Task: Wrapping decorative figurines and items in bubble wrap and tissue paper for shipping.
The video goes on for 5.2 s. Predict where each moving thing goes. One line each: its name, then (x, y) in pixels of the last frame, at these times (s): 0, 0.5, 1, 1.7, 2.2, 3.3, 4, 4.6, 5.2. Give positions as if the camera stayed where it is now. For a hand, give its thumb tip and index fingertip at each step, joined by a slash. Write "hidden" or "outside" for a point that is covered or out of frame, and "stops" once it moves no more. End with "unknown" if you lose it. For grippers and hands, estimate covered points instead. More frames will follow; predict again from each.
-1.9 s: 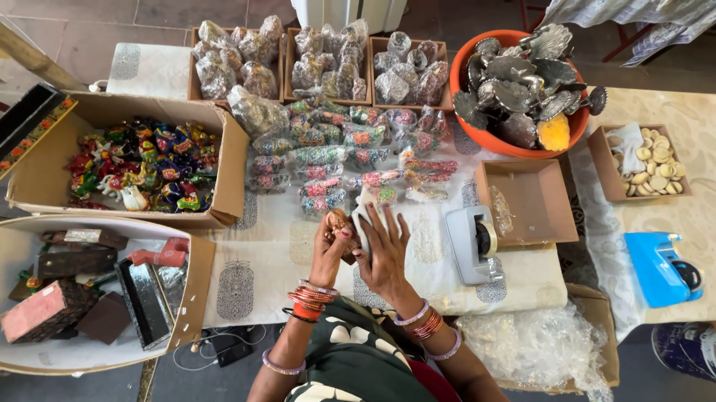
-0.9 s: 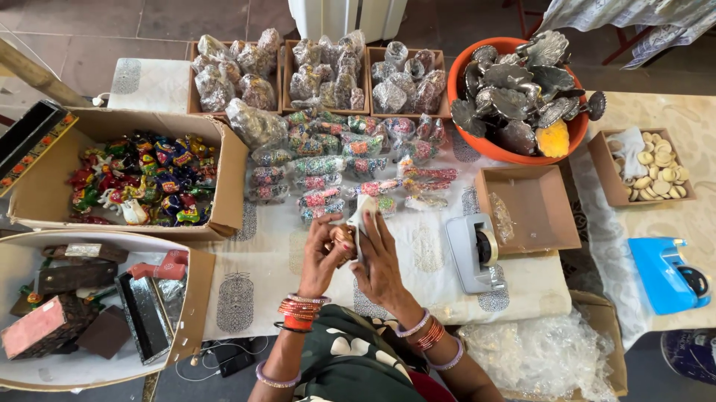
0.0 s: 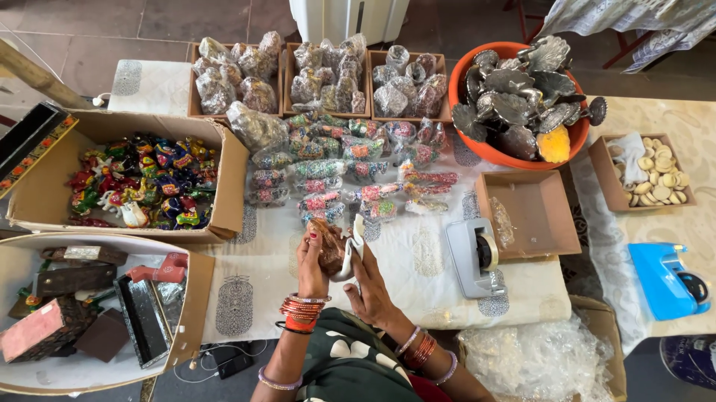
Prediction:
brown carved figurine: (329, 248) (327, 243) (333, 244) (342, 239) (338, 240) (350, 245) (351, 220) (357, 201) (356, 203)
white tissue paper: (352, 247) (347, 238) (356, 232) (359, 254) (365, 239) (365, 231) (377, 205) (374, 205) (370, 215)
left hand: (318, 234)/(327, 227) (319, 231)/(328, 225) (323, 232)/(333, 225) (335, 228)/(334, 222) (332, 232)/(326, 224) (335, 234)/(335, 226) (337, 218)/(333, 210) (338, 196)/(364, 193) (338, 199)/(361, 199)
right hand: (343, 280)/(351, 241) (344, 275)/(356, 235) (363, 253)/(361, 222) (353, 270)/(363, 235) (369, 261)/(354, 247) (377, 252)/(365, 238) (371, 222)/(378, 192) (357, 239)/(368, 206) (357, 247)/(365, 216)

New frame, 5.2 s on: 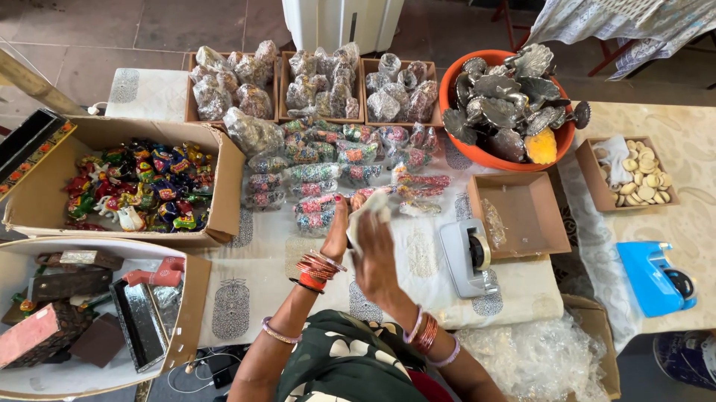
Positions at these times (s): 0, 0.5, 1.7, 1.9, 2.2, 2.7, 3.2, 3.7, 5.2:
brown carved figurine: (356, 205) (352, 235) (362, 224) (363, 222) (365, 223) (368, 225) (376, 220) (371, 214) (349, 219)
white tissue paper: (370, 216) (367, 209) (364, 212) (376, 193) (366, 210) (403, 221) (386, 200) (391, 208) (367, 229)
left hand: (339, 200)/(361, 201) (345, 204)/(358, 200) (335, 194)/(358, 192) (347, 207)/(349, 193) (330, 201)/(342, 196) (347, 208)/(354, 200) (385, 231)/(373, 207) (364, 219)/(367, 204) (341, 211)/(356, 209)
right hand: (357, 247)/(365, 217) (354, 248)/(360, 216) (360, 253)/(363, 222) (381, 214)/(380, 192) (369, 247)/(366, 223) (415, 231)/(400, 216) (404, 221)/(389, 227) (384, 228)/(362, 225) (366, 259)/(368, 234)

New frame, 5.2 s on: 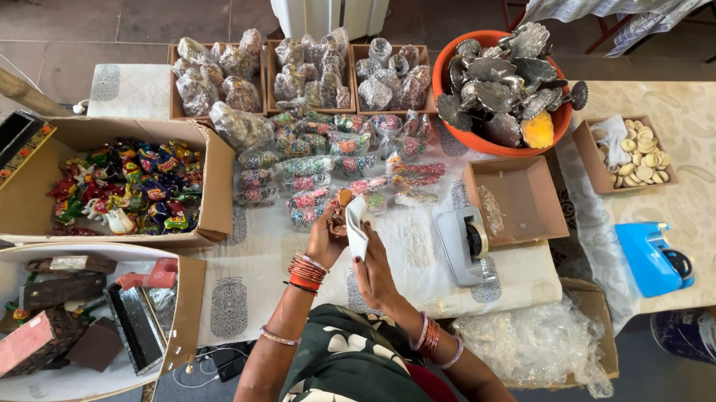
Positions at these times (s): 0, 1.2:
brown carved figurine: (340, 216) (349, 237)
white tissue paper: (357, 227) (367, 256)
left hand: (332, 208)/(346, 205) (341, 231)/(343, 215)
right hand: (357, 257)/(359, 231) (379, 238)/(367, 246)

